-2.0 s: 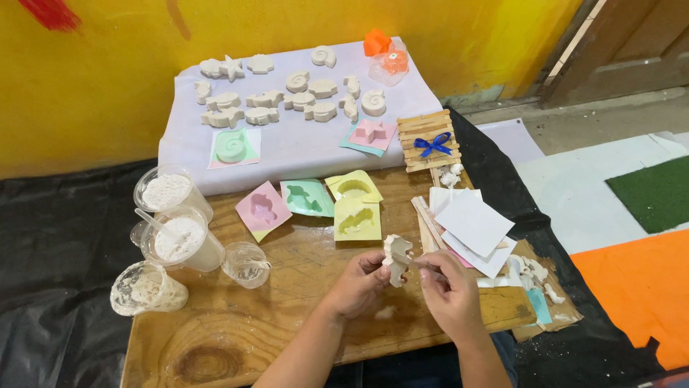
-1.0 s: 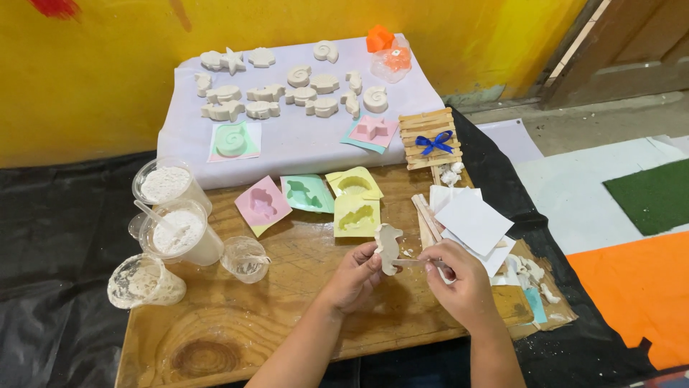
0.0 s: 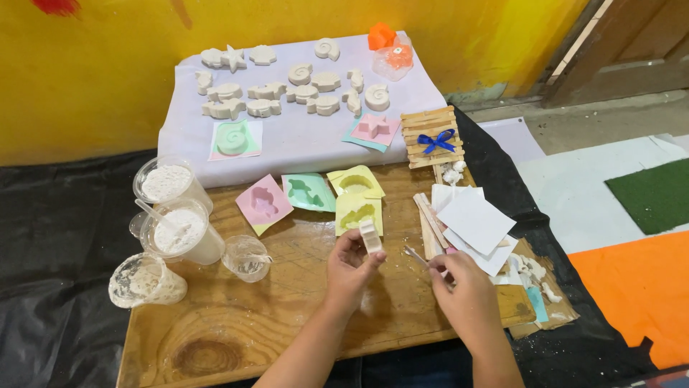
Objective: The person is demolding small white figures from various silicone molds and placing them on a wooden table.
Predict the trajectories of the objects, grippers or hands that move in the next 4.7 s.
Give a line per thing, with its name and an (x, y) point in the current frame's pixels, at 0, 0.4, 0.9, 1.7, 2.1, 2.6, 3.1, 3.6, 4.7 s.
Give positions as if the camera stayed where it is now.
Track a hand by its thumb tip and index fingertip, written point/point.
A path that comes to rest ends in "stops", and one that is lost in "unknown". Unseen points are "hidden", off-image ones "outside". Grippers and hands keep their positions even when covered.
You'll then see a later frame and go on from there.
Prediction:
white plaster seahorse figure: (370, 237) (346, 232) (331, 230) (323, 238) (335, 234) (357, 245) (413, 250) (418, 250) (410, 251)
thin scraping stick: (421, 259) (411, 264) (395, 256) (407, 254) (402, 252) (414, 243) (449, 230) (449, 228) (458, 224)
left hand: (385, 254)/(372, 235) (360, 244)/(347, 232) (347, 242)/(333, 233) (339, 248)/(321, 247) (349, 244)/(337, 242) (368, 255)/(358, 250) (406, 260)/(406, 247) (425, 267)/(422, 252) (414, 264)/(409, 252)
right hand: (431, 273)/(429, 271) (418, 275)/(416, 275) (402, 272)/(400, 273) (410, 269)/(412, 275) (409, 268)/(408, 270) (420, 260)/(413, 257) (418, 244)/(423, 232) (421, 250)/(422, 236) (443, 226)/(444, 252)

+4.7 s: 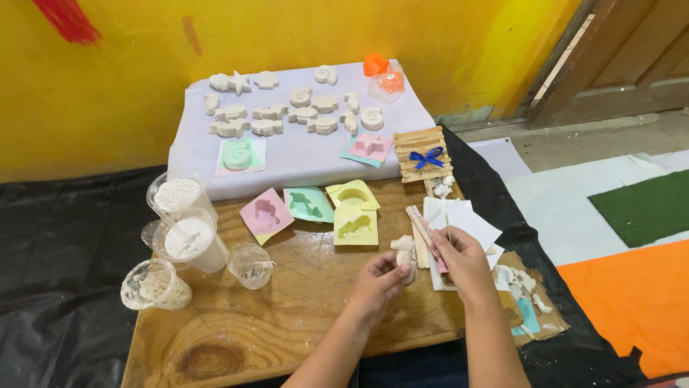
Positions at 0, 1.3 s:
white plaster seahorse figure: (405, 257) (403, 215)
thin scraping stick: (448, 228) (427, 209)
left hand: (409, 268)/(404, 257) (350, 290)/(341, 289)
right hand: (435, 231)/(436, 255) (399, 214)/(405, 213)

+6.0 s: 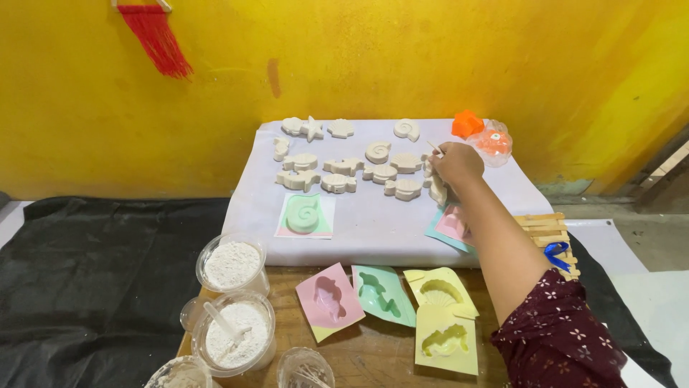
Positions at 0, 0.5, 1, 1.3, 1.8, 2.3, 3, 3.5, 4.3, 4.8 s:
white plaster seahorse figure: (431, 164) (456, 159) (470, 175) stops
thin scraping stick: (436, 149) (463, 148) (557, 226) outside outside outside (509, 296) (459, 239) (308, 248) (285, 244)
right hand: (434, 160)/(435, 156) (460, 160)/(463, 158) (541, 234)/(587, 255) outside outside outside (504, 316)/(521, 327) (454, 261)/(474, 261) (311, 267)/(308, 228) (285, 258)/(292, 224)

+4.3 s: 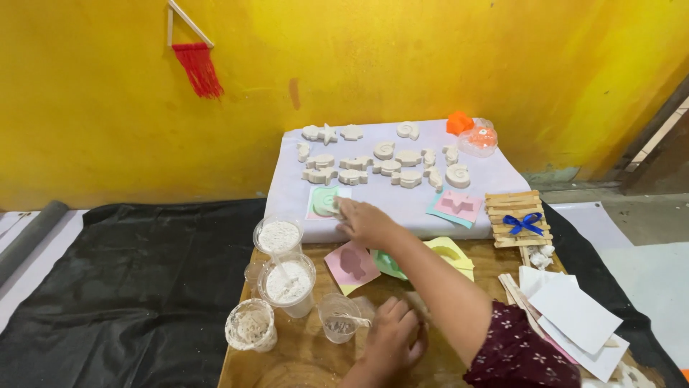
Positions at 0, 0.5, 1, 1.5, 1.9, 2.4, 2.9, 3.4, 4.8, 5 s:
thin scraping stick: (335, 213) (317, 213) (449, 227) (506, 294) hidden hidden hidden hidden hidden hidden
pink star mold with blue backing paper: (455, 206) (455, 206) (455, 206) (455, 206) (455, 206) (455, 206) (438, 213) (442, 206) (464, 187) (445, 200)
left hand: (423, 324)/(413, 329) (423, 333)/(425, 314) (424, 325)/(417, 327) (415, 325)/(413, 332) (420, 325)/(413, 329) (419, 328)/(410, 332) (417, 326)/(411, 329) (416, 325)/(409, 332) (404, 315)/(414, 291) (401, 316)/(415, 294)
right hand: (338, 226)/(334, 200) (318, 222)/(320, 199) (459, 235)/(470, 247) (536, 327)/(517, 314) (455, 257)/(467, 254) (451, 232)/(455, 208) (456, 229)/(455, 227) (462, 217)/(446, 200) (473, 188)/(479, 175) (465, 205)/(458, 201)

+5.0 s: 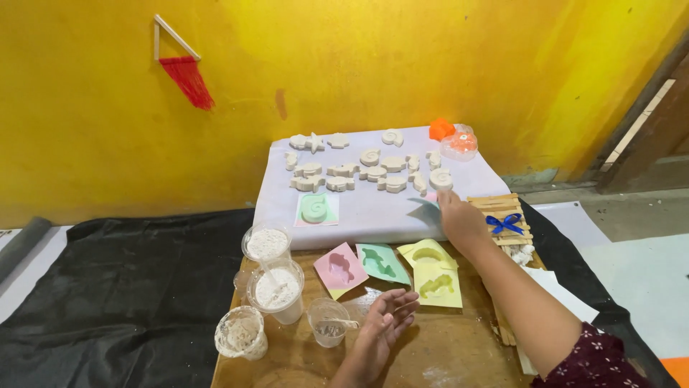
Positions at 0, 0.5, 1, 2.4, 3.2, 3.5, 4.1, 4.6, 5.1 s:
green spiral shell mold: (314, 208) (314, 208) (314, 208) (311, 210) (318, 198) (335, 221) (375, 275) (416, 331) (422, 334)
white paper square: (334, 209) (334, 209) (334, 209) (299, 216) (318, 207) (362, 199) (423, 327) (537, 314) (568, 312)
left hand: (394, 316)/(406, 295) (394, 316)/(407, 295) (387, 305)/(398, 288) (391, 308)/(394, 288) (394, 310)/(399, 294) (394, 310)/(403, 292) (398, 319)/(419, 321) (390, 314)/(423, 306) (417, 337)/(430, 314)
right hand: (452, 207)/(445, 203) (440, 216)/(435, 213) (342, 222)/(348, 217) (323, 222)/(324, 227) (333, 204)/(325, 190) (372, 190)/(375, 197) (440, 304)/(429, 295) (569, 311)/(563, 301) (560, 349)/(554, 332)

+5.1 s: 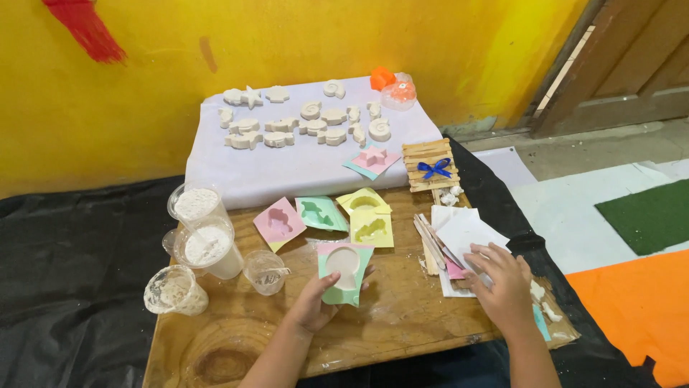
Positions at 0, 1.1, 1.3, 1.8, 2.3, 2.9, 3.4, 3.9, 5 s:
green spiral shell mold: (343, 271) (347, 283) (347, 283) (348, 285) (344, 282) (363, 257) (365, 258) (345, 263) (353, 276)
left hand: (339, 273)/(356, 253) (326, 257)/(343, 271) (326, 257)/(341, 264) (332, 255)/(353, 258) (326, 253)/(347, 250) (345, 267)/(341, 267) (343, 267)/(336, 274) (323, 254)/(324, 257) (334, 256)/(336, 264)
right hand: (464, 270)/(463, 258) (371, 267)/(370, 273) (372, 267)/(372, 274) (370, 265)/(373, 272) (368, 262)/(371, 270) (390, 249)/(392, 256) (391, 253)/(393, 259) (366, 269)/(368, 276) (369, 261)/(368, 266)

